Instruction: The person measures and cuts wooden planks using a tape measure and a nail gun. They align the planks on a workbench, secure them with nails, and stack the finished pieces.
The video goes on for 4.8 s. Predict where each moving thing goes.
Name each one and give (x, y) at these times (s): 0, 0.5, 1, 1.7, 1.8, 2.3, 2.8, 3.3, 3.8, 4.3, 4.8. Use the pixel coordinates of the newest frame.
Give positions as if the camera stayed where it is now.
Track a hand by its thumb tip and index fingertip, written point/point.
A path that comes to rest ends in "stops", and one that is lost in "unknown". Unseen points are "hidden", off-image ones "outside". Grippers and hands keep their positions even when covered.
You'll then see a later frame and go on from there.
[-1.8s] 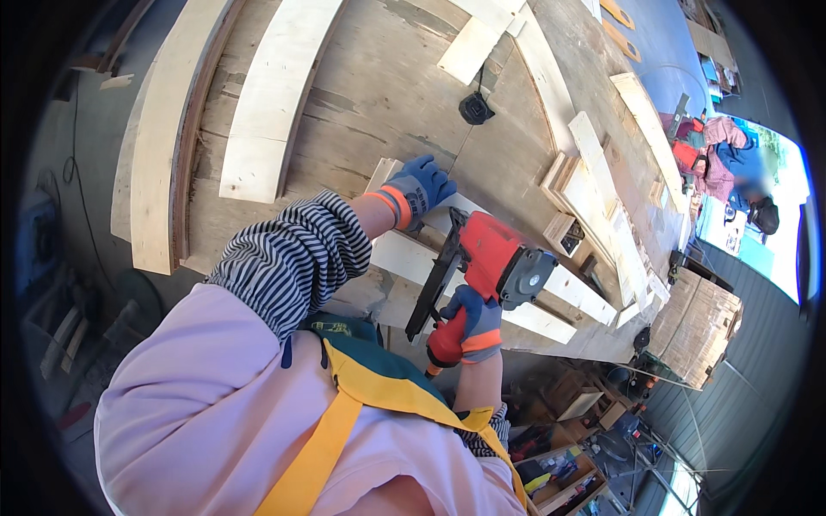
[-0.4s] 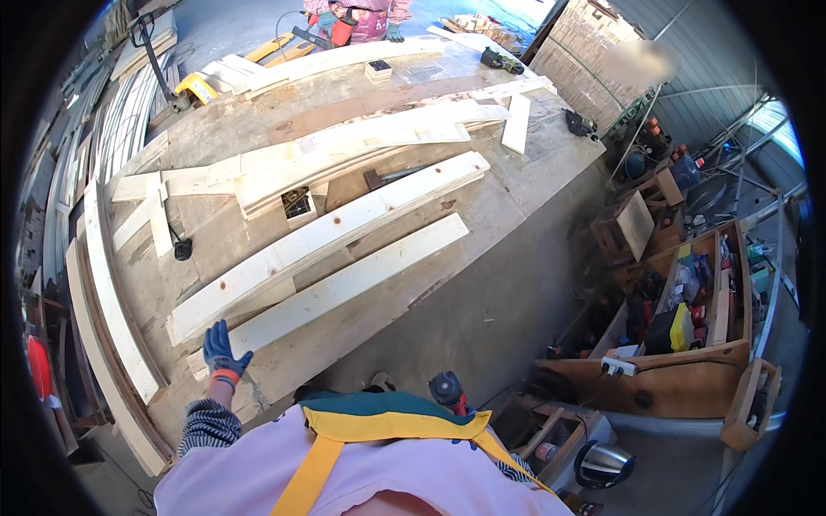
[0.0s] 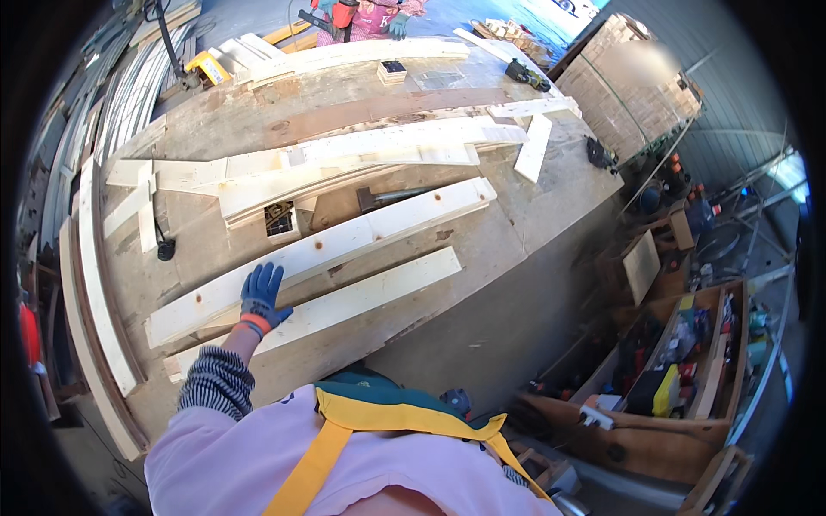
red pneumatic nail gun: (456, 402) (538, 260) (516, 183) (489, 205) stops
thick curved stack of planks: (329, 249) (321, 269) (323, 266) (254, 231) (221, 245) (161, 324) (96, 349) (98, 328) (88, 341) stops
long curved pale plank: (329, 310) (329, 310) (329, 310) (329, 310) (329, 310) (329, 310) (329, 310) (329, 310) (329, 310) (297, 329) (302, 344)
short plank with knots: (235, 310) (235, 310) (235, 310) (235, 310) (235, 310) (235, 310) (235, 310) (235, 310) (235, 310) (235, 310) (219, 277)
left hand: (290, 312)/(279, 268) (333, 271)/(322, 235) (331, 269)/(322, 241) (202, 309)/(189, 258) (179, 324)/(163, 276) (142, 356)/(133, 330) (90, 339)/(83, 332) (105, 345)/(88, 335) (181, 393)/(161, 363) (215, 344)/(198, 319) (208, 306)/(194, 274)
right hand: (444, 400)/(451, 388) (494, 249)/(498, 235) (489, 197)/(493, 186) (326, 302)/(321, 284) (257, 338)/(249, 317) (163, 399)/(162, 388) (110, 382)/(114, 379) (200, 382)/(207, 372) (304, 402)/(313, 386) (293, 322)/(292, 291) (289, 328)/(289, 301)

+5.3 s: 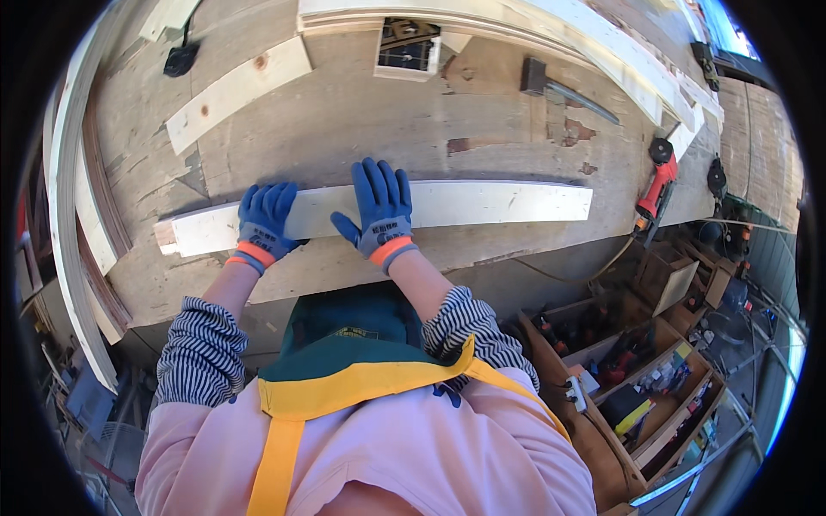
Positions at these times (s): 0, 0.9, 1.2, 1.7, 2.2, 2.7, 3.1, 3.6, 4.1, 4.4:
long curved pale plank: (381, 206) (349, 198) (327, 202) (326, 200) (314, 186) (332, 184) (381, 174) (393, 170) (398, 168) (381, 174)
left hand: (304, 232)/(295, 185) (342, 220)/(331, 168) (314, 236)/(294, 188) (256, 237)/(246, 185) (245, 205)/(231, 169) (263, 219)/(246, 177) (260, 230)/(242, 174) (251, 219)/(239, 171) (251, 219)/(233, 169) (349, 193)/(348, 156)
right hand: (343, 217)/(363, 167) (496, 205)/(498, 157) (460, 216)/(457, 164) (443, 212)/(436, 157) (433, 180)/(443, 129) (423, 192)/(422, 132) (447, 254)/(472, 224) (387, 186)/(399, 135) (407, 206)/(429, 166) (458, 227)/(487, 198)

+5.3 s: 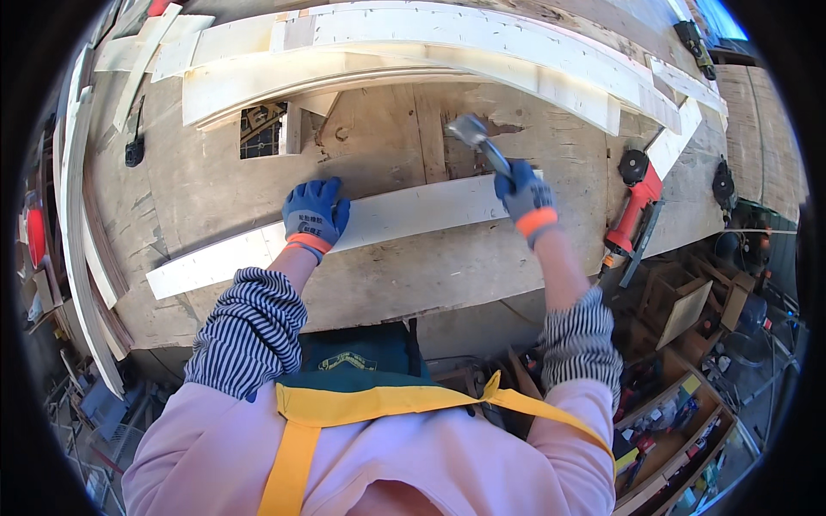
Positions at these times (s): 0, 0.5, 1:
square-headed metal hammer: (487, 148) (496, 232) (522, 225)
right hand: (496, 176)/(505, 173) (498, 248)/(488, 255) (515, 244)/(501, 253)

